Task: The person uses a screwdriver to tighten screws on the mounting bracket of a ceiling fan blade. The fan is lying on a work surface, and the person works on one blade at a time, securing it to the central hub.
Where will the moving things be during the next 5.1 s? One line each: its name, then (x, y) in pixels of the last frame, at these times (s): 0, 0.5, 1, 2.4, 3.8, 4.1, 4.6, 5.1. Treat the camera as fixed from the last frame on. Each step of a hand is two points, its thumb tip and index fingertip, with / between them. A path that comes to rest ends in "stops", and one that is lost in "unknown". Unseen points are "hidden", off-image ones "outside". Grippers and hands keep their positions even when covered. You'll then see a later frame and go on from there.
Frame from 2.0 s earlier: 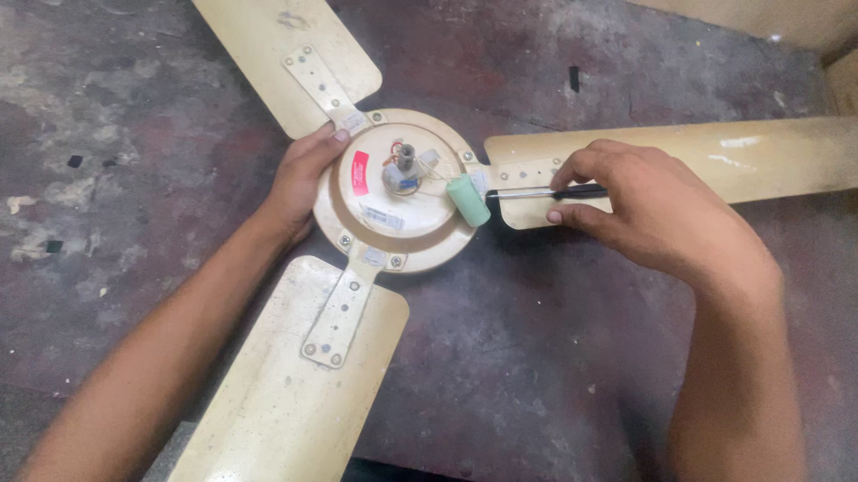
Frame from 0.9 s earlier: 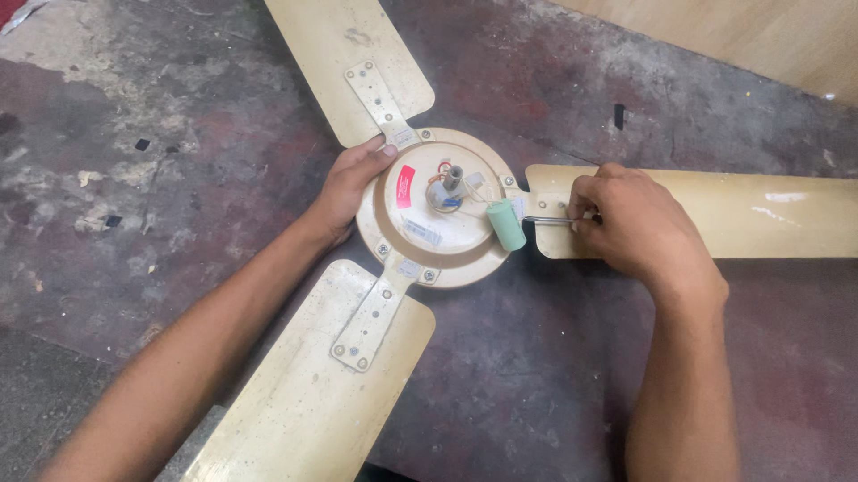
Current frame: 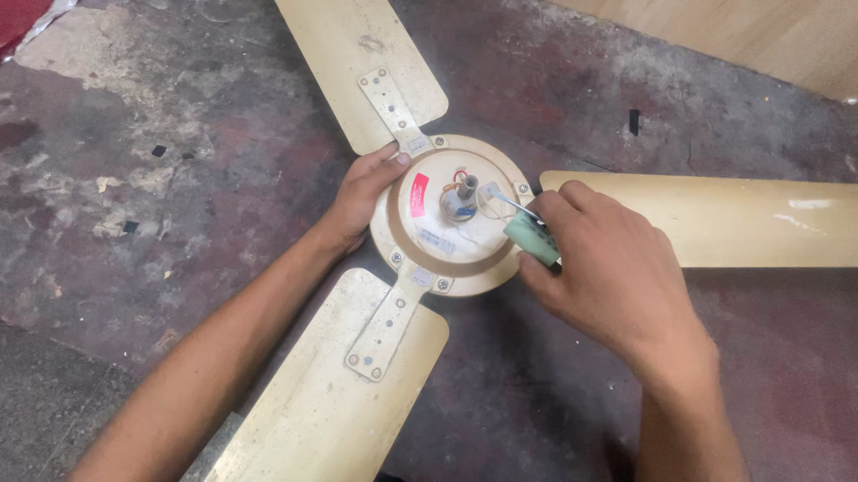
black-handled screwdriver: (534, 217) (436, 132) (512, 95) (537, 180) (624, 128) (594, 141) (574, 133) (572, 128)
green cylindrical capacitor: (532, 240) (423, 168) (480, 164) (480, 164) (491, 175) (490, 175) (488, 169) (493, 168)
left hand: (403, 158)/(425, 154) (402, 161)/(427, 150) (404, 161)/(428, 157) (382, 159)/(373, 171) (514, 161)/(508, 170) (513, 162)/(502, 173) (511, 157)/(500, 167) (509, 160)/(495, 181)
right hand: (526, 253)/(548, 225) (426, 174)/(440, 145) (511, 110)/(521, 130) (535, 182)/(555, 170) (694, 64)/(624, 138) (653, 44)/(635, 125) (612, 50)/(615, 114) (648, 39)/(602, 114)

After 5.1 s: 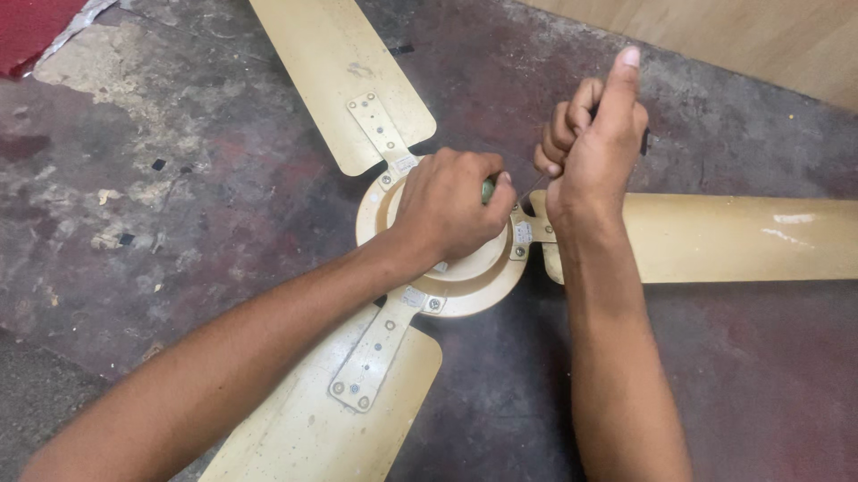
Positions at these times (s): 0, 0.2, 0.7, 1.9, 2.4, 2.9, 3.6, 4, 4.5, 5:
black-handled screwdriver: (566, 150) (552, 154) (530, 152) (579, 162) (570, 159) (566, 150) (556, 154) (567, 145) (560, 145) (538, 181)
green cylindrical capacitor: (487, 189) (485, 191) hidden hidden (491, 207) stops
left hand: (502, 182)/(489, 202) (504, 180)/(494, 195) (508, 190)/(520, 172) (535, 184)/(545, 165) (576, 189)/(582, 203) (562, 180)/(571, 182) (556, 187)/(569, 182) (551, 185)/(573, 167) (558, 160)/(573, 168) (563, 186)/(574, 194)
right hand: (642, 60)/(597, 136) (623, 68)/(560, 128) (555, 75)/(510, 98) (620, 82)/(613, 133) (586, 82)/(611, 136) (595, 101)/(583, 98) (569, 100)/(585, 120) (573, 95)/(591, 129) (551, 88)/(583, 105) (598, 60)/(613, 146)

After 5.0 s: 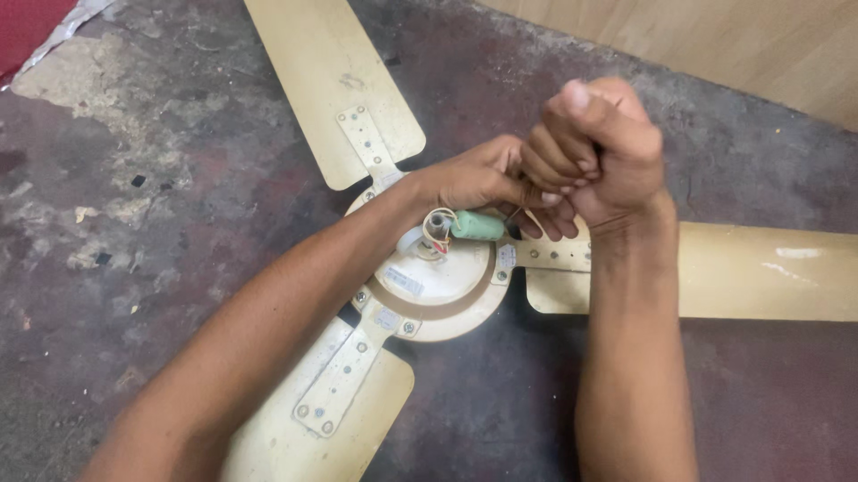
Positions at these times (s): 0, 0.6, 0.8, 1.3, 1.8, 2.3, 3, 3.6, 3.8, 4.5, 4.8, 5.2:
black-handled screwdriver: (530, 198) (533, 178) (537, 171) (551, 184) (558, 181) (564, 174) (558, 174) (570, 177) (566, 174) (565, 181) (569, 190) (567, 180)
left hand: (554, 201)/(566, 210) (523, 219)/(553, 200) (532, 206)/(562, 184) (554, 198)/(555, 182) (556, 181)/(562, 193) (558, 165)/(560, 197) (558, 162)/(562, 189) (561, 187)/(564, 187) (563, 167)/(570, 191) (561, 177)/(571, 204) (557, 200)/(566, 200) (552, 182)/(562, 202)
right hand: (593, 79)/(606, 166) (599, 81)/(561, 157) (628, 82)/(576, 143) (626, 99)/(586, 150) (600, 95)/(572, 148) (582, 136)/(560, 128) (590, 137)/(584, 125) (579, 119)/(625, 178) (588, 121)/(601, 128) (595, 138)/(597, 129) (561, 125)/(623, 163) (570, 128)/(609, 149)

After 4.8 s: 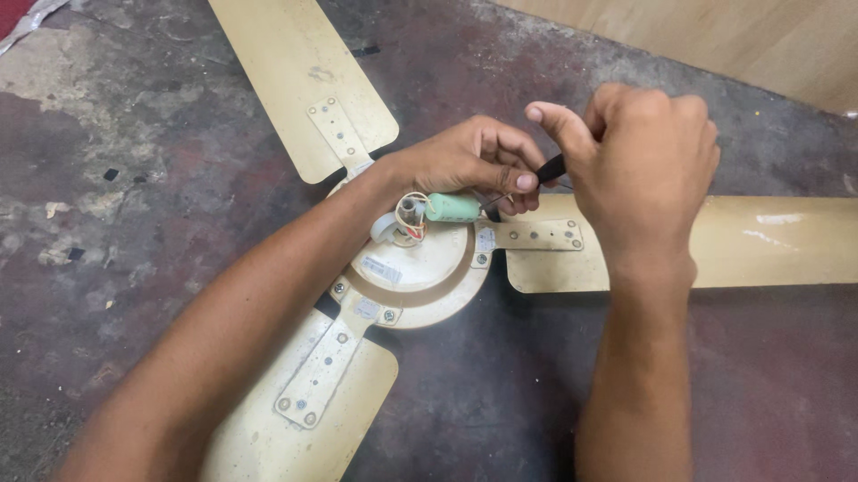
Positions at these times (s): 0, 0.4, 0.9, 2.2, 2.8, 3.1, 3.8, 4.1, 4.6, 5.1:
black-handled screwdriver: (547, 173) (543, 163) (530, 166) (520, 148) (533, 136) (535, 164) (558, 112) (549, 177) (544, 154) (546, 158)
left hand: (535, 184)/(546, 184) (529, 165)/(542, 186) (532, 140)/(543, 166) (523, 134)/(533, 161) (483, 172)/(461, 180) (481, 180)/(451, 194) (497, 142)/(473, 146) (482, 201)/(456, 202) (476, 174)/(459, 176) (475, 156)/(463, 158)
right hand: (535, 105)/(598, 143) (542, 107)/(584, 128) (536, 131)/(567, 140) (523, 83)/(539, 122) (543, 91)/(558, 107) (555, 111)/(564, 127) (570, 65)/(577, 90) (564, 139)/(566, 161) (558, 121)/(565, 142) (561, 116)/(563, 128)

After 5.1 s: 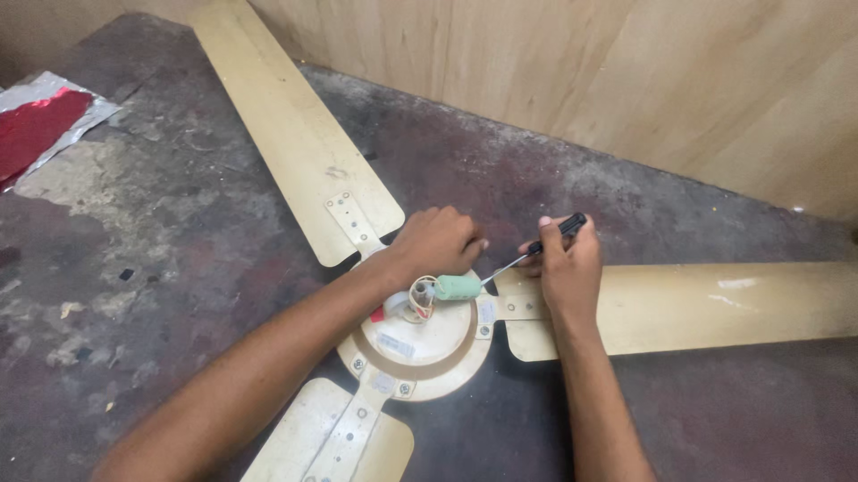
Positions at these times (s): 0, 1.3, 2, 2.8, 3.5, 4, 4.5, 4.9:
black-handled screwdriver: (536, 248) (549, 259) (541, 262) (508, 293) (507, 301) (516, 295) (532, 304) (529, 304)
left hand: (477, 245)/(467, 246) outside outside/(335, 467) outside/(328, 477) (320, 444)/(327, 416) (324, 469)/(326, 428) (426, 366)/(415, 272) (449, 339)/(436, 268)
right hand: (546, 215)/(548, 224) (559, 236)/(551, 251) (544, 249)/(530, 263) (504, 293)/(496, 285) (502, 301)/(492, 291) (513, 288)/(500, 281) (541, 306)/(542, 287) (540, 294)/(543, 284)

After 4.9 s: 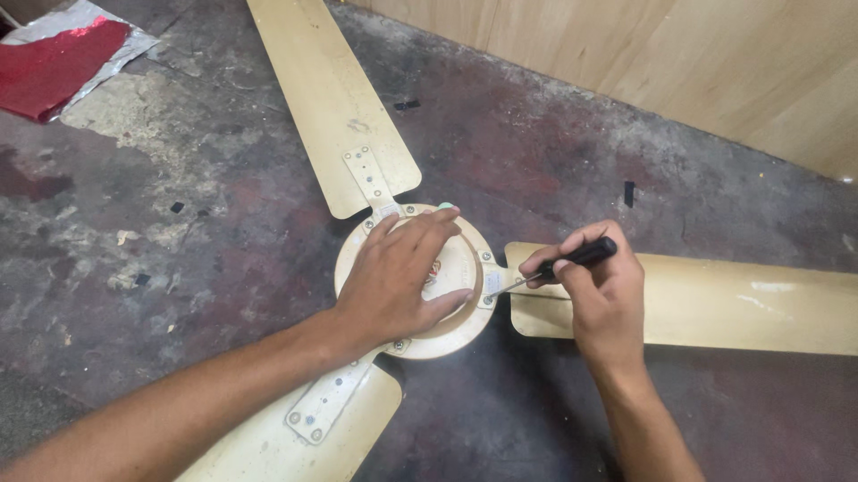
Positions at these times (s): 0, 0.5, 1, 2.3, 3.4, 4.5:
black-handled screwdriver: (552, 268) (550, 267) (538, 269) (505, 258) (516, 282) (542, 263)
left hand: (464, 299)/(455, 225) (464, 295)/(452, 237) (465, 291)/(457, 226) (444, 275)/(452, 234) (448, 278)/(459, 239) (536, 285)/(550, 278)
right hand: (564, 258)/(569, 247) (562, 254)/(565, 244) (536, 253)/(540, 252) (497, 228)/(476, 239) (546, 230)/(541, 253) (550, 212)/(533, 208)

